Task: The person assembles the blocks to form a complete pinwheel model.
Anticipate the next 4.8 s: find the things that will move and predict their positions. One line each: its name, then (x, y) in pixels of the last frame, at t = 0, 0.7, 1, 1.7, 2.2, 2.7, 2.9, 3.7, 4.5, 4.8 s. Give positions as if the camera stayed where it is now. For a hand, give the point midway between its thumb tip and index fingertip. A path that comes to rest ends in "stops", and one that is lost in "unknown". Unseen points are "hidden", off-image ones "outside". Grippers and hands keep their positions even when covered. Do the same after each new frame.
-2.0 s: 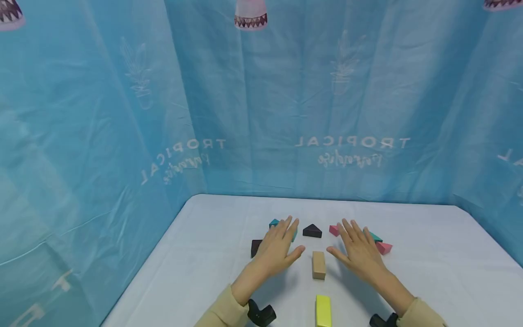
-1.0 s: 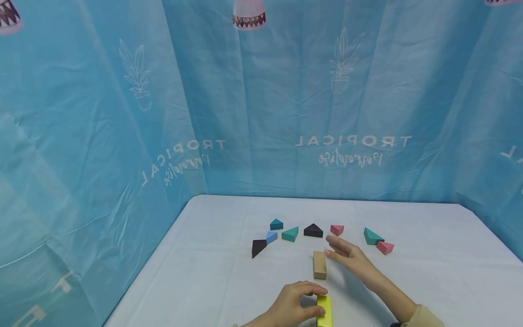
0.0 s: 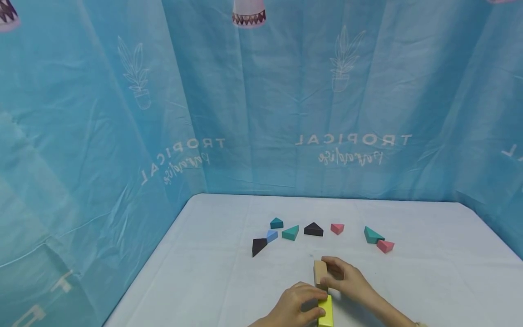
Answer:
right hand: (313, 266) (316, 273) (317, 274) (317, 274) (319, 276) (319, 277) (320, 273) (339, 221) (330, 226) (329, 228)

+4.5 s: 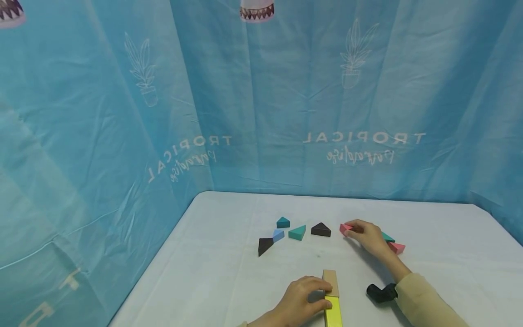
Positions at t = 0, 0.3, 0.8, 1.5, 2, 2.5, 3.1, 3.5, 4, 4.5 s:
small pink triangular block: (346, 229) (345, 228) (332, 246) (327, 256) (328, 259) (329, 259) (327, 261) stops
right hand: (338, 227) (337, 228) (324, 246) (319, 255) (319, 258) (321, 258) (318, 256) stops

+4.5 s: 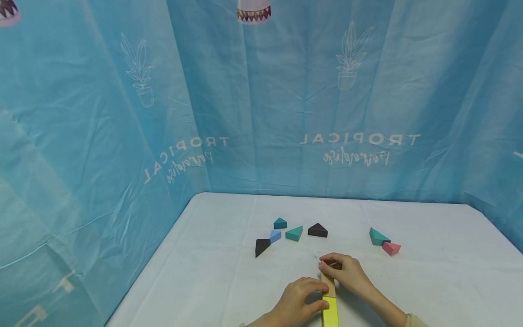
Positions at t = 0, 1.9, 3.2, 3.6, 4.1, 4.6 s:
teal triangular block: (378, 236) (377, 236) (377, 228) (362, 229) (341, 244) (341, 250)
right hand: (313, 261) (371, 235) (372, 227) (357, 229) (339, 243) (337, 249)

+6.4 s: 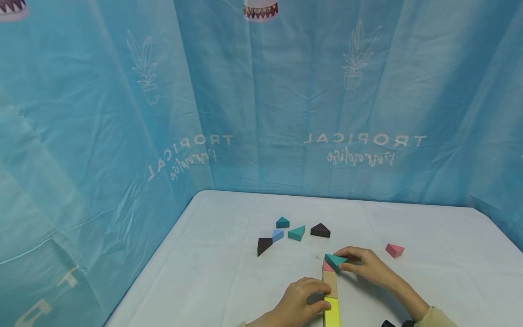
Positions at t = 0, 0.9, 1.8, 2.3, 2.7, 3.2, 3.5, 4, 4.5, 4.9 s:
right hand: (330, 259) (329, 264) (344, 246) (383, 229) (387, 234) (380, 242) (381, 244) (386, 247) stops

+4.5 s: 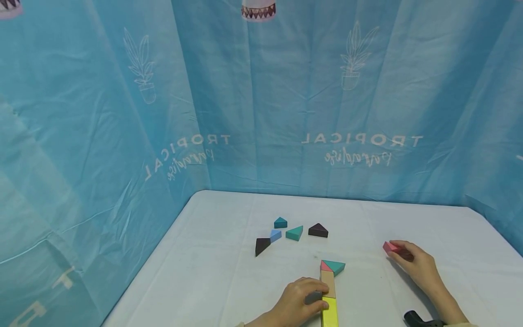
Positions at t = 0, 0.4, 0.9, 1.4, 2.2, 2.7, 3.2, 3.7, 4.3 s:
small pink triangular block: (391, 247) (389, 248) (387, 241) (359, 234) (330, 250) (328, 255) stops
right hand: (382, 246) (383, 244) (381, 237) (354, 233) (323, 248) (321, 252) stops

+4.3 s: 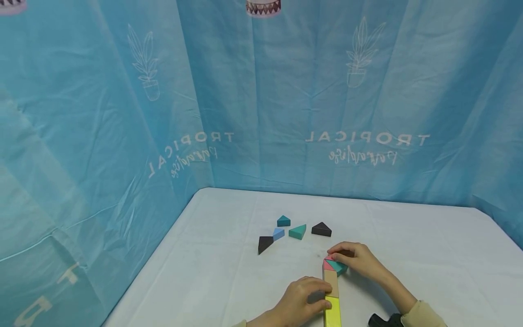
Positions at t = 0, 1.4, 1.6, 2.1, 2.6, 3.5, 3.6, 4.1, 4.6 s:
right hand: (324, 251) (319, 225) (319, 226) (313, 228) (312, 229) (316, 223) stops

